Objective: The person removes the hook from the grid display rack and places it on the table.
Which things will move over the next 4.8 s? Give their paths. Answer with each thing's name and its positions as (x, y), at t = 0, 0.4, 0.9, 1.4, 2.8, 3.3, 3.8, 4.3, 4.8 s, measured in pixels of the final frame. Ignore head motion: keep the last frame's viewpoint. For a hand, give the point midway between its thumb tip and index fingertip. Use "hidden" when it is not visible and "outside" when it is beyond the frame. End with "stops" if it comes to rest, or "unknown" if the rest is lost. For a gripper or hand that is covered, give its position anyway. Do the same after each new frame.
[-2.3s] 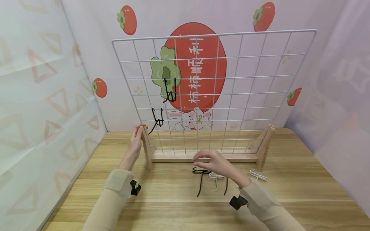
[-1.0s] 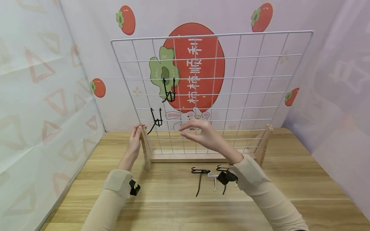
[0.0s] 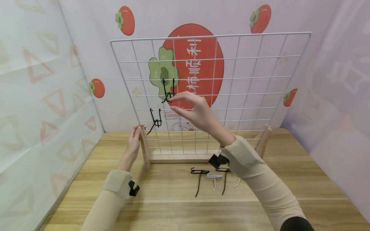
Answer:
black metal hook: (169, 94) (169, 94) (169, 94) (169, 94) (172, 93) (174, 102) (176, 109) (178, 118) (180, 126)
right hand: (171, 105) (165, 102) (161, 102) (162, 103) (167, 104) (169, 114) (172, 120) (174, 129) (178, 136)

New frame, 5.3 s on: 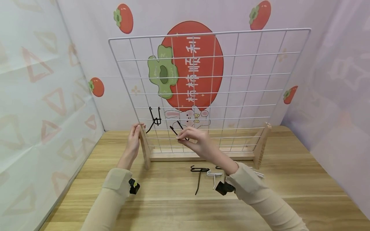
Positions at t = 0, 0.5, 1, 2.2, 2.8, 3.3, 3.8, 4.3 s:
black metal hook: (181, 133) (181, 139) (181, 144) (183, 156) (184, 161) (185, 163) stops
right hand: (178, 142) (178, 147) (179, 149) (178, 160) (179, 164) (180, 166) (179, 168) (179, 173)

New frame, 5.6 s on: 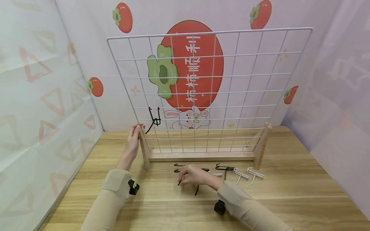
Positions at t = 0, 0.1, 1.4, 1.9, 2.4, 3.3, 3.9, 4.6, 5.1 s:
right hand: (179, 185) (179, 186) (173, 175) (169, 170) (165, 158) (156, 136) (150, 132) (145, 134) (146, 133)

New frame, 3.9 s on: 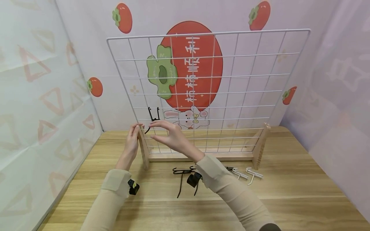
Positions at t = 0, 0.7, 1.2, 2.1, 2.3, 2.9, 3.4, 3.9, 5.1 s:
black metal hook: (154, 120) (154, 120) (154, 120) (155, 119) (155, 118) (156, 116) (155, 117) (158, 121) (176, 140)
right hand: (150, 132) (145, 134) (146, 133) (147, 131) (147, 130) (149, 127) (149, 128) (152, 133) (172, 152)

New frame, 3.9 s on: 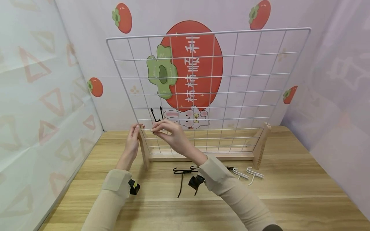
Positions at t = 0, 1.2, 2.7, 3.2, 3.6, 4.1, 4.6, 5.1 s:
black metal hook: (158, 121) (176, 140) (213, 159) (227, 166) (233, 169) (241, 177) (247, 182) (247, 186)
right hand: (152, 133) (172, 153) (208, 170) (223, 176) (228, 180) (237, 189) (241, 194) (243, 197)

